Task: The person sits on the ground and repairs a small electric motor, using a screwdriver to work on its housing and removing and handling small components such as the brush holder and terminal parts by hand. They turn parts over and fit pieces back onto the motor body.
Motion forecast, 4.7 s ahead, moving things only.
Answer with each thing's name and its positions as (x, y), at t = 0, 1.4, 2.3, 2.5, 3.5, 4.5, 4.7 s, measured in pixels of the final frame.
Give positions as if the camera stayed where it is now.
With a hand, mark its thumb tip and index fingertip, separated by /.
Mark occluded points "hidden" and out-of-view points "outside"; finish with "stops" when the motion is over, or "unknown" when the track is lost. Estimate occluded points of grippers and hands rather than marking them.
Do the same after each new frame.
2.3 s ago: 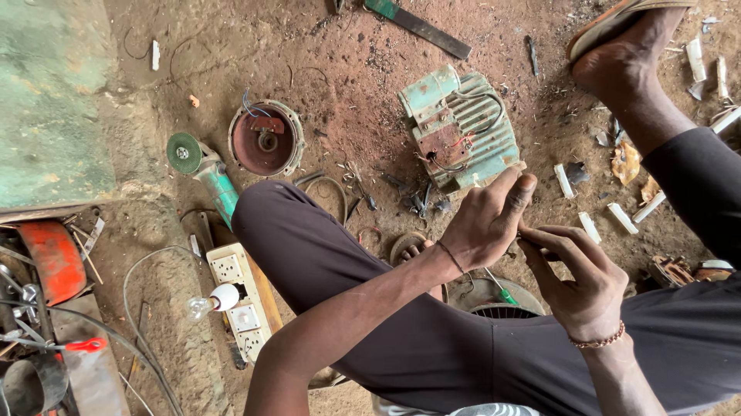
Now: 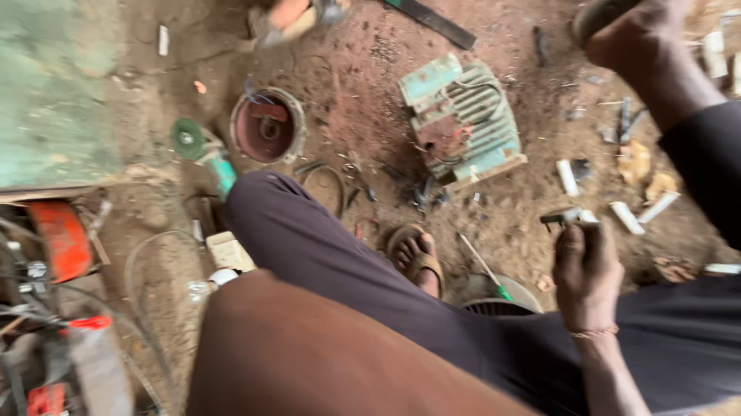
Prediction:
black terminal block with brass studs: (563, 218) (530, 135) (537, 139) (551, 153) hidden (510, 53) (516, 60)
left hand: outside (511, 94)/(550, 131) (521, 100)/(554, 130) (537, 110)/(555, 124) (553, 123)/(556, 128) (484, 13)/(527, 30) (492, 16)/(537, 36)
right hand: outside (521, 167)/(559, 111) (551, 157)/(568, 107) (563, 164)/(573, 138) (600, 162)/(581, 146) (522, 183)/(520, 169) (524, 185)/(522, 181)

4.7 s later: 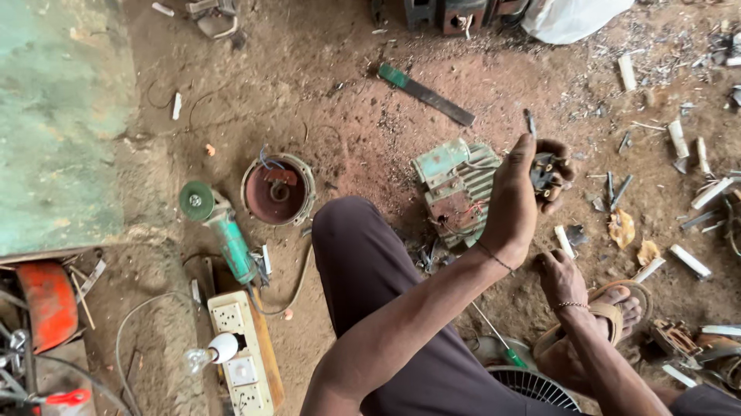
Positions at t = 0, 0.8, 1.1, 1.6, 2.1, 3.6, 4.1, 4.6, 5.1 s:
black terminal block with brass studs: (545, 174) (514, 196) (510, 195) (505, 191) (515, 200) (500, 198) (511, 204) (523, 208) (515, 201)
left hand: (522, 138)/(562, 156) (491, 161)/(531, 178) (484, 162)/(526, 178) (481, 159)/(519, 172) (484, 168)/(525, 182) (472, 168)/(506, 177) (485, 171)/(521, 182) (500, 175)/(536, 195) (490, 165)/(525, 180)
right hand: (535, 260)/(532, 256) (532, 255)/(537, 244) (533, 262)/(535, 245) (561, 206)/(554, 204) (538, 210)/(546, 194) (521, 216)/(519, 204) (536, 221)/(531, 203) (550, 222)/(543, 211) (553, 215)/(544, 203)

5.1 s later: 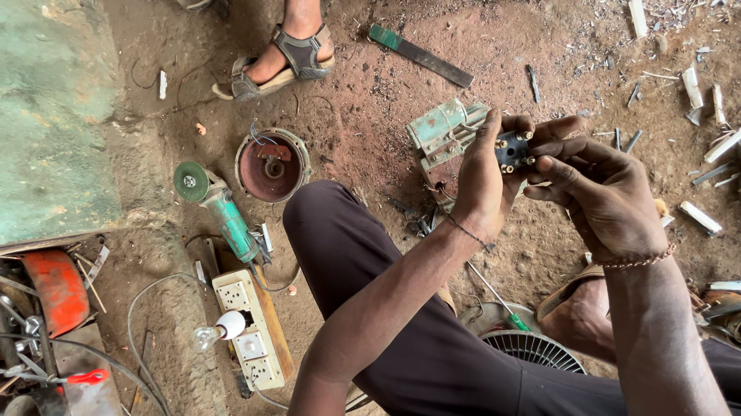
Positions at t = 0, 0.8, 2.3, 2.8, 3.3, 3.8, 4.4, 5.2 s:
black terminal block with brass studs: (513, 151) (512, 152) (491, 137) (499, 138) (504, 122) (515, 134) (510, 144) (493, 152)
left hand: (486, 115)/(523, 128) (485, 121)/(522, 131) (466, 107)/(505, 109) (473, 108)/(514, 110) (479, 94)/(516, 99) (490, 107)/(527, 114) (487, 114)/(518, 118) (470, 122)/(502, 127)
right hand: (553, 163)/(543, 151) (538, 162)/(533, 148) (547, 202)/(546, 194) (547, 204)/(551, 201) (550, 140)/(555, 123) (535, 151)/(541, 131) (532, 158)/(532, 141) (511, 175)/(516, 158)

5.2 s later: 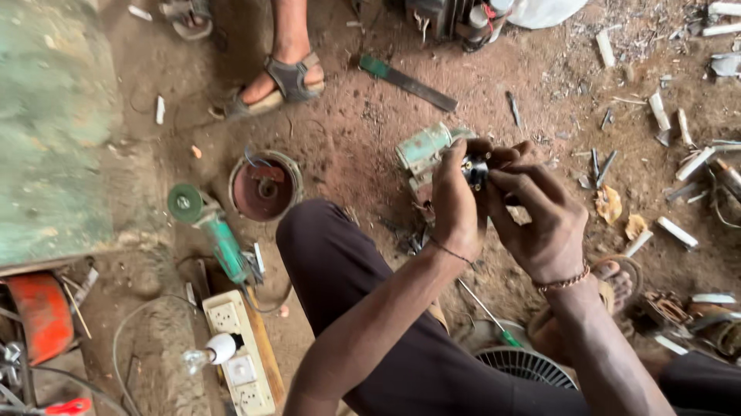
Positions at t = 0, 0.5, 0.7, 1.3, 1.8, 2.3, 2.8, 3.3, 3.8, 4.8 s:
black terminal block with brass studs: (476, 171) (492, 175) (493, 175) (490, 175) (485, 176) (481, 173) (491, 169) (469, 157) (480, 157) (493, 170)
left hand: (453, 144)/(483, 149) (470, 151)/(505, 155) (473, 152)/(508, 155) (467, 150)/(500, 155) (466, 147)/(494, 150) (457, 147)/(483, 152) (469, 138)/(501, 147) (457, 130)/(480, 124) (478, 136)/(492, 124) (488, 152)/(498, 133)
right hand: (493, 192)/(496, 176) (502, 176)/(505, 173) (523, 168)/(527, 169) (513, 184)/(518, 174) (509, 188)/(502, 174) (502, 191)/(505, 174) (521, 189)/(539, 165) (520, 239)/(523, 233) (534, 172)/(540, 163) (510, 185)/(514, 168)

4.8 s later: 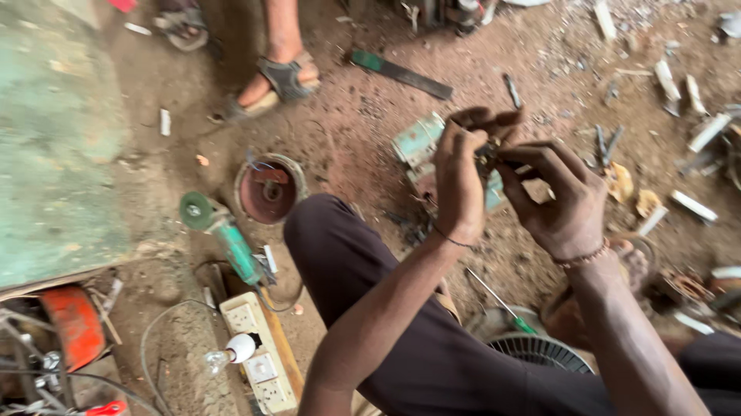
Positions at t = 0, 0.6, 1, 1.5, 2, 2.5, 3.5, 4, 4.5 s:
black terminal block with brass studs: (486, 156) (496, 160) (502, 162) hidden hidden hidden (550, 131) (603, 138) (582, 133)
left hand: (480, 138)/(489, 118) (489, 140)/(499, 119) (493, 146)/(504, 123) (513, 150)/(524, 143) (508, 144)/(521, 138) (510, 149)/(519, 145) (538, 160)/(541, 119) (520, 145)/(535, 112) (554, 168)/(557, 115)
right hand: (504, 170)/(506, 153) (507, 169)/(505, 167) (519, 149)/(515, 166) (527, 150)/(528, 142) (536, 165)/(520, 145) (523, 164)/(517, 150) (567, 149)/(581, 148) (621, 138)/(621, 130) (591, 142)/(605, 151)

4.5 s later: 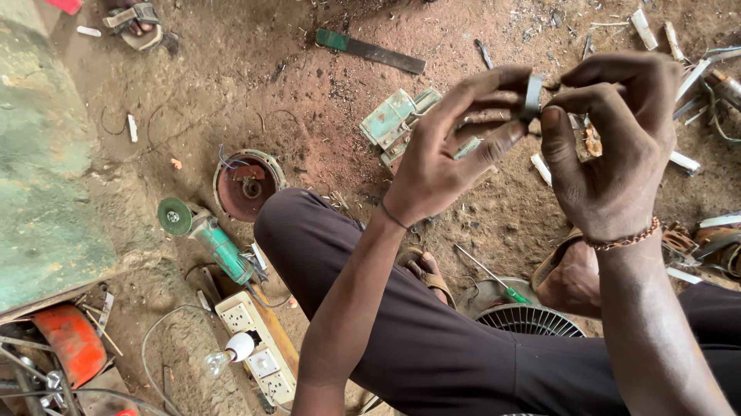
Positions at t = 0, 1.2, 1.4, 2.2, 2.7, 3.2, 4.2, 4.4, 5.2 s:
black terminal block with brass studs: (537, 96) (414, 96) (415, 95) (421, 91) (428, 93) (425, 94) (425, 95) (422, 98) (445, 102)
white folded insulation strip: (541, 169) (541, 169) (541, 169) (566, 158) (566, 158) (565, 162) (565, 162) (565, 162) hidden
left hand: (512, 136)/(511, 80) (388, 95)/(425, 65) (389, 96)/(427, 61) (397, 88)/(431, 62) (402, 89)/(436, 68) (395, 95)/(433, 67) (396, 95)/(437, 67) (394, 100)/(436, 72) (419, 96)/(460, 77)
right hand: (547, 105)/(563, 113) (516, 172)/(518, 167) (504, 180)/(510, 173) (535, 164)/(539, 148) (522, 162)/(536, 153) (515, 171)/(515, 161) (516, 194)/(515, 191) (516, 194)/(517, 190) (514, 113)/(522, 102)

